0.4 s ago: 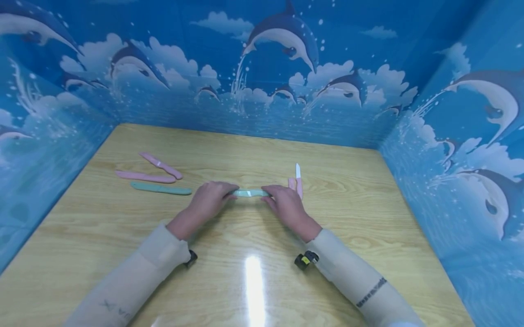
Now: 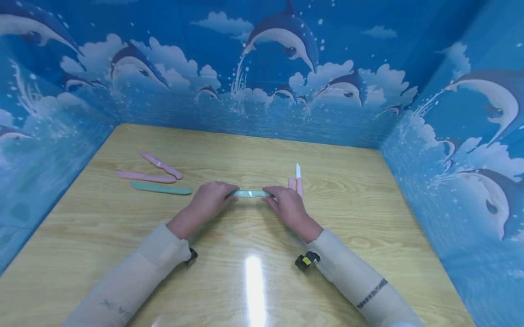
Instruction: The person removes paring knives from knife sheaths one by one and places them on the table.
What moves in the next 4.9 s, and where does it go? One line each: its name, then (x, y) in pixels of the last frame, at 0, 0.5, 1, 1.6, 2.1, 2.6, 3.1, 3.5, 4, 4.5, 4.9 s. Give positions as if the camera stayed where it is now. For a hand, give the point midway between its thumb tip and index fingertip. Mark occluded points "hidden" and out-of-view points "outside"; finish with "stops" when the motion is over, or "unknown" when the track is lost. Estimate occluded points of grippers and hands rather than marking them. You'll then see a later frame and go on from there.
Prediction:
green-handled paring knife: (255, 193) (257, 196) (258, 197) (258, 198) (259, 198) (260, 197) (261, 197) (263, 197) stops

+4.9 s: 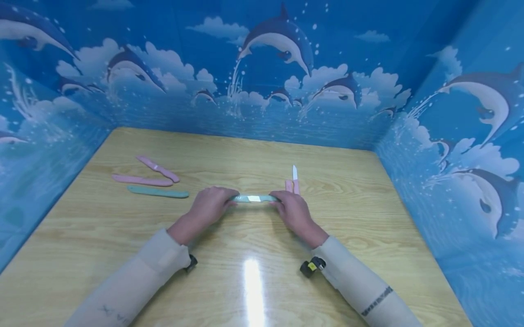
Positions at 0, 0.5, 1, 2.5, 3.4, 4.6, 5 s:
green-handled paring knife: (262, 198) (263, 199) (263, 200) (267, 199) (272, 195) stops
right hand: (269, 200) (270, 200) (270, 200) (273, 200) (279, 198) (276, 199) (274, 200)

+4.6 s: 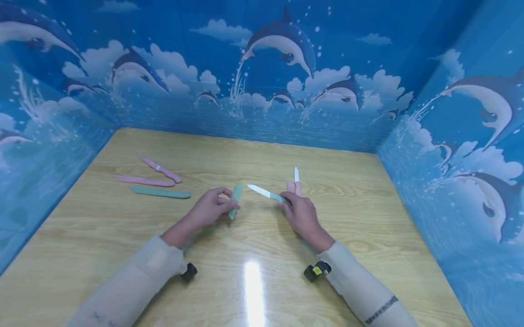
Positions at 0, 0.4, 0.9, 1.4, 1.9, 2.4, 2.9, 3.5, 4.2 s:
green-handled paring knife: (272, 195) (274, 194) (277, 195) (273, 195) (273, 196) (277, 190) (280, 185) (281, 183) (282, 181)
green knife sheath: (235, 201) (235, 202) (237, 204) (239, 206) (240, 207) (247, 197) (256, 194) (260, 191) (262, 187)
left hand: (234, 201) (234, 202) (237, 204) (238, 206) (239, 206) (247, 196) (255, 193) (258, 190) (261, 185)
right hand: (278, 200) (276, 201) (273, 205) (269, 207) (269, 207) (273, 199) (277, 195) (280, 191) (281, 187)

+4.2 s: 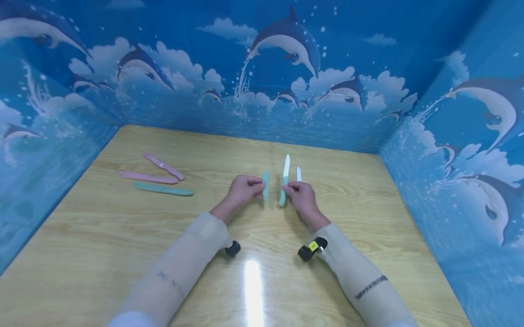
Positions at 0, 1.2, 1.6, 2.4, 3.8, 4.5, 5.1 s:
left hand: (264, 184) (269, 185) (270, 189) (266, 194) (260, 187) (244, 189) (207, 183)
right hand: (284, 186) (282, 187) (281, 189) (281, 190) (272, 193) (259, 197) (242, 199)

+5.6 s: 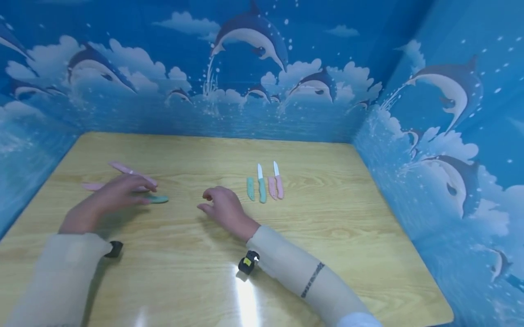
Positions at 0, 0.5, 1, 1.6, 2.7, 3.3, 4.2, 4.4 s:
green-handled paring knife: (152, 199) (152, 199) (147, 198) (147, 201) (174, 200) (209, 213) (225, 213) (226, 213)
green knife sheath: (113, 197) (113, 197) (126, 197) (129, 200) (158, 201) (192, 215) (206, 214) (211, 213)
left hand: (152, 197) (138, 200) (131, 199) (134, 202) (164, 200) (200, 215) (214, 215) (215, 214)
right hand: (199, 202) (185, 197) (170, 205) (162, 208) (193, 197) (227, 209) (246, 212) (247, 211)

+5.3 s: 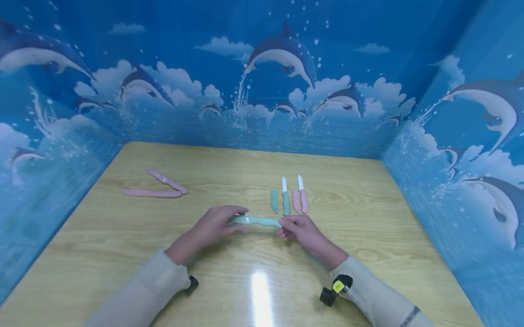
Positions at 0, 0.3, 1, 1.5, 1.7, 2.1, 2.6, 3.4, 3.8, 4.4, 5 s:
green-handled paring knife: (254, 221) (255, 221) (256, 220) (259, 218) (260, 219) (261, 220) (261, 218) (261, 216) (261, 216) stops
right hand: (277, 225) (277, 224) (266, 221) (268, 222) (268, 223) (270, 222) (272, 219) (273, 217) stops

